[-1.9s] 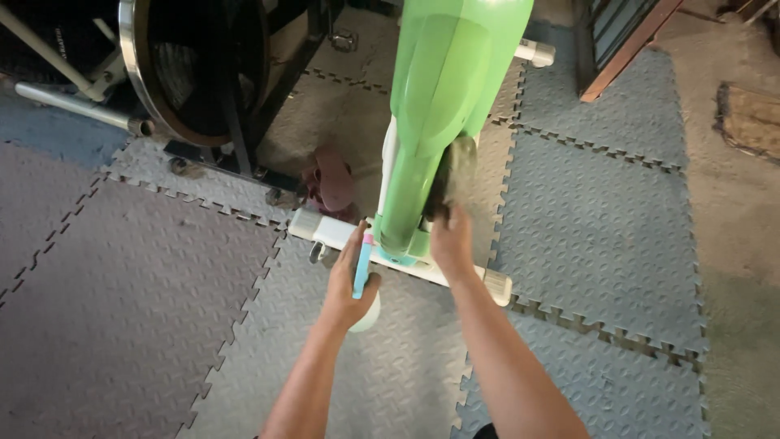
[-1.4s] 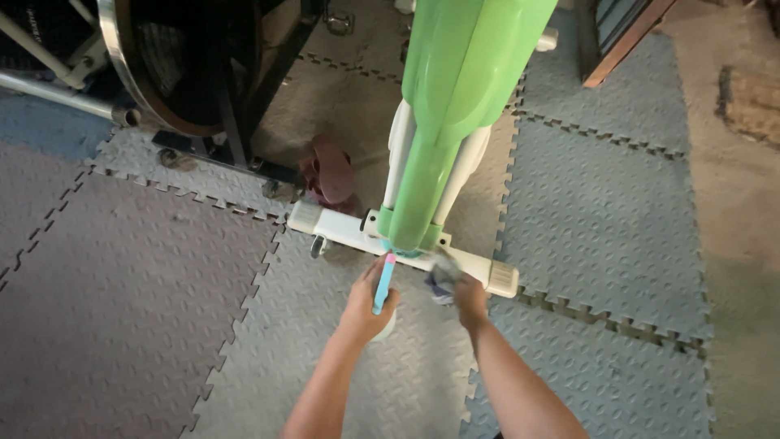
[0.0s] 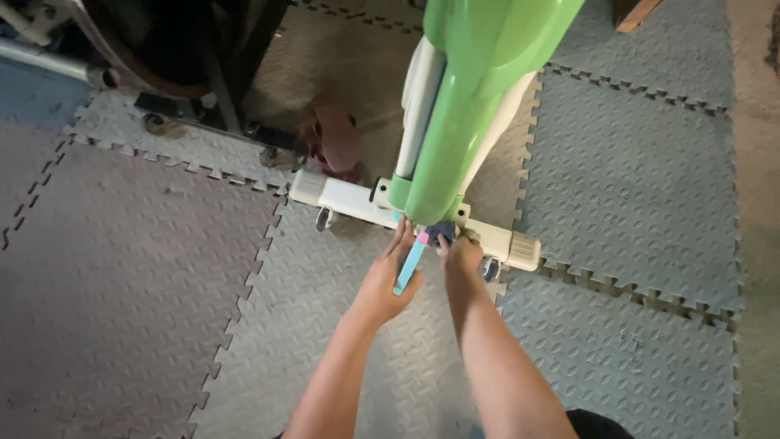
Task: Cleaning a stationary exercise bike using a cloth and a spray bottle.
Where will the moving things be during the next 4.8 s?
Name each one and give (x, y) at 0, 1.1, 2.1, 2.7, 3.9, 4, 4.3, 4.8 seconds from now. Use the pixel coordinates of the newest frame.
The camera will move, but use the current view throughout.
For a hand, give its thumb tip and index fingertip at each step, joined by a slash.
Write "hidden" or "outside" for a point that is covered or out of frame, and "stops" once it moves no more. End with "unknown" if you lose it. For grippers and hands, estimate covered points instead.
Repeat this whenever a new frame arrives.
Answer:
white spray bottle with blue and pink nozzle: (406, 274) (337, 275) (346, 286) (335, 302) outside outside hidden hidden
dark blue and beige cloth: (442, 234) (409, 132) (383, 247) (342, 195) (383, 355) (367, 394) outside hidden
left hand: (414, 273)/(406, 215) (349, 266)/(340, 227) (357, 285)/(348, 253) (344, 297)/(333, 262) outside/(352, 403) outside unknown
right hand: (464, 234)/(467, 225) (384, 188)/(394, 159) (401, 238)/(390, 230) (357, 219)/(334, 202) (420, 379)/(392, 337) (422, 407)/(383, 372) outside unknown

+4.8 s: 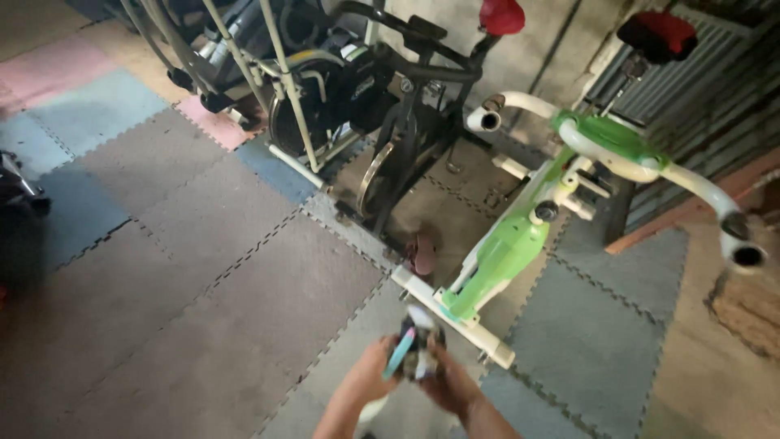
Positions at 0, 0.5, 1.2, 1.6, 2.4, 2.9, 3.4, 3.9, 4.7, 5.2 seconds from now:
white spray bottle with blue and pink nozzle: (390, 370) (362, 340) (349, 217) (347, 133) (348, 87) (351, 89) (369, 81) (371, 78) (366, 77) (362, 70)
dark blue and beige cloth: (420, 345) (400, 302) (390, 171) (414, 101) (404, 84) (393, 76) (431, 81) (395, 65) (437, 78) (455, 80)
left hand: (402, 379)/(403, 344) (382, 339)/(383, 295) (366, 207)/(359, 165) (357, 118)/(354, 96) (363, 86)/(374, 47) (365, 88)/(375, 57) (377, 84)/(386, 56) (377, 81)/(386, 51) (372, 80)/(383, 56) (369, 71)/(380, 45)
right hand: (432, 341)/(411, 342) (418, 300)/(395, 288) (413, 164)/(391, 165) (421, 100)/(419, 101) (409, 97)/(404, 84) (390, 98)/(395, 75) (441, 87)/(434, 76) (398, 82)/(399, 61) (446, 93)/(442, 69) (438, 91)/(444, 77)

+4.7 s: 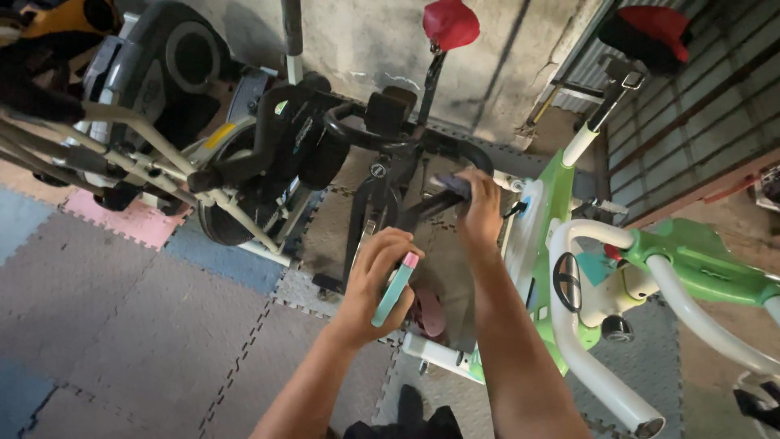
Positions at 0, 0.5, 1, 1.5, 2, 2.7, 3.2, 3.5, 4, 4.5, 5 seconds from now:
white spray bottle with blue and pink nozzle: (394, 294) (391, 295) (364, 296) (319, 290) (338, 273) (408, 219) (410, 230) (409, 234) (409, 229) (403, 227) (409, 229)
dark blue and beige cloth: (453, 187) (472, 174) (405, 207) (424, 215) (487, 196) (484, 171) (495, 174) (492, 177) (456, 160) (440, 158) (445, 153)
left hand: (400, 286)/(415, 254) (398, 285)/(412, 249) (378, 304)/(410, 273) (338, 298)/(383, 262) (362, 282)/(407, 273) (451, 219)/(450, 181) (447, 235)/(445, 200) (447, 239)/(451, 201) (442, 233)/(447, 199) (436, 231)/(446, 195) (444, 232)/(452, 193)
right hand: (470, 203)/(461, 176) (451, 193)/(452, 169) (434, 239)/(408, 212) (428, 234)/(432, 219) (484, 206)/(491, 195) (478, 185)/(476, 175) (486, 186)/(508, 191) (485, 192)/(515, 178) (456, 179)/(456, 145) (427, 169)/(431, 152) (440, 174)/(439, 133)

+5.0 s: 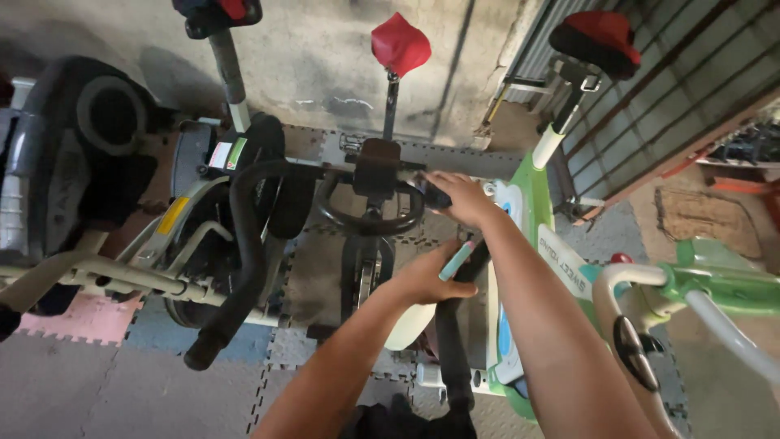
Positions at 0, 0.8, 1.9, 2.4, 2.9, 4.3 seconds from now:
white spray bottle with blue and pink nozzle: (430, 295) (432, 288) (422, 300) (379, 299) (361, 307) (376, 277)
dark blue and beige cloth: (435, 193) (489, 228) (486, 198) (505, 235) (464, 227) (422, 203)
left hand: (472, 293)/(465, 245) (480, 287)/(475, 251) (465, 276)/(458, 251) (399, 281)/(402, 247) (379, 287)/(384, 244) (389, 271)/(386, 233)
right hand: (434, 215)/(425, 174) (491, 230)/(500, 215) (478, 204)/(479, 202) (497, 246)/(505, 234) (457, 238)/(474, 222) (413, 212)/(425, 172)

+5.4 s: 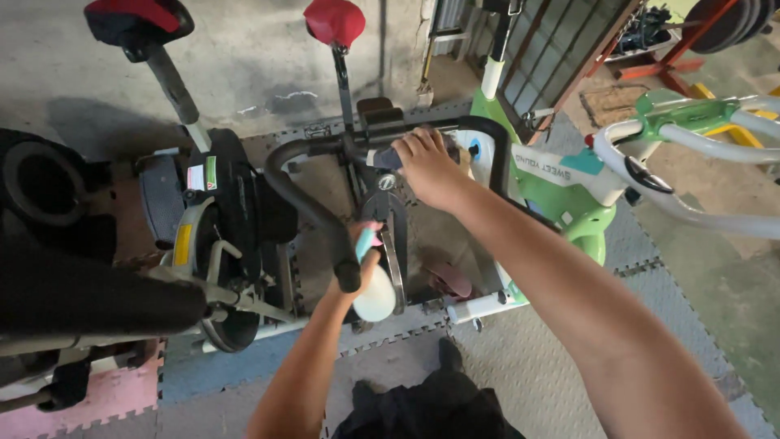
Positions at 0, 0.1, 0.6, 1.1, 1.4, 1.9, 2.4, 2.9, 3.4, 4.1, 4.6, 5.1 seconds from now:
white spray bottle with blue and pink nozzle: (370, 277) (355, 287) (302, 253) (300, 238) (296, 241) (291, 235) (308, 222) (305, 228) (294, 224) (284, 227) stops
dark blue and beige cloth: (402, 155) (395, 154) (400, 161) (377, 173) (372, 175) (368, 170) (373, 157) (372, 164) (313, 157) (313, 173) (312, 169) (302, 164)
left hand: (376, 255)/(375, 226) (359, 253)/(363, 238) (304, 223)/(304, 212) (321, 213)/(304, 188) (325, 222)/(313, 205) (317, 214)/(307, 199) (329, 198)/(326, 190) (323, 203)/(320, 197) (315, 201)/(309, 193) (309, 210)/(302, 198) (306, 205)/(297, 192) (303, 204)/(296, 198)
right hand: (402, 172)/(396, 142) (396, 173)/(389, 141) (381, 167)/(382, 147) (345, 168)/(359, 159) (338, 183)/(351, 140) (341, 164)/(357, 151) (385, 179)/(364, 170) (371, 175)/(367, 148) (325, 168)/(310, 127) (324, 184)/(310, 173) (315, 182)/(313, 171) (338, 175)/(307, 138)

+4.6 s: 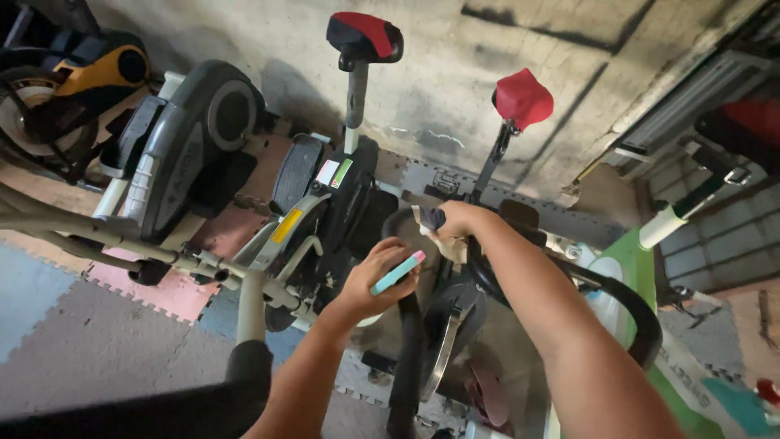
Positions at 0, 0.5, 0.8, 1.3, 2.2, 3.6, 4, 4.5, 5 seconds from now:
white spray bottle with blue and pink nozzle: (385, 285) (383, 285) (383, 290) (379, 296) (381, 295) (384, 377) (399, 420) (402, 424) (395, 421)
dark blue and beige cloth: (436, 227) (431, 217) (429, 180) (387, 234) (390, 230) (438, 317) (416, 318) (415, 242) (409, 254)
left hand: (416, 281)/(416, 263) (415, 279)/(412, 269) (416, 282)/(409, 275) (410, 291)/(407, 279) (412, 287)/(411, 271) (403, 368)/(419, 355) (414, 422)/(444, 389) (417, 415)/(447, 385) (409, 418)/(441, 385)
right hand: (432, 241)/(436, 229) (456, 246)/(449, 198) (429, 200)/(436, 165) (404, 256)/(380, 231) (399, 235)/(387, 227) (469, 357)/(443, 328) (432, 321)/(407, 318) (413, 263)/(400, 232) (403, 247)/(397, 233)

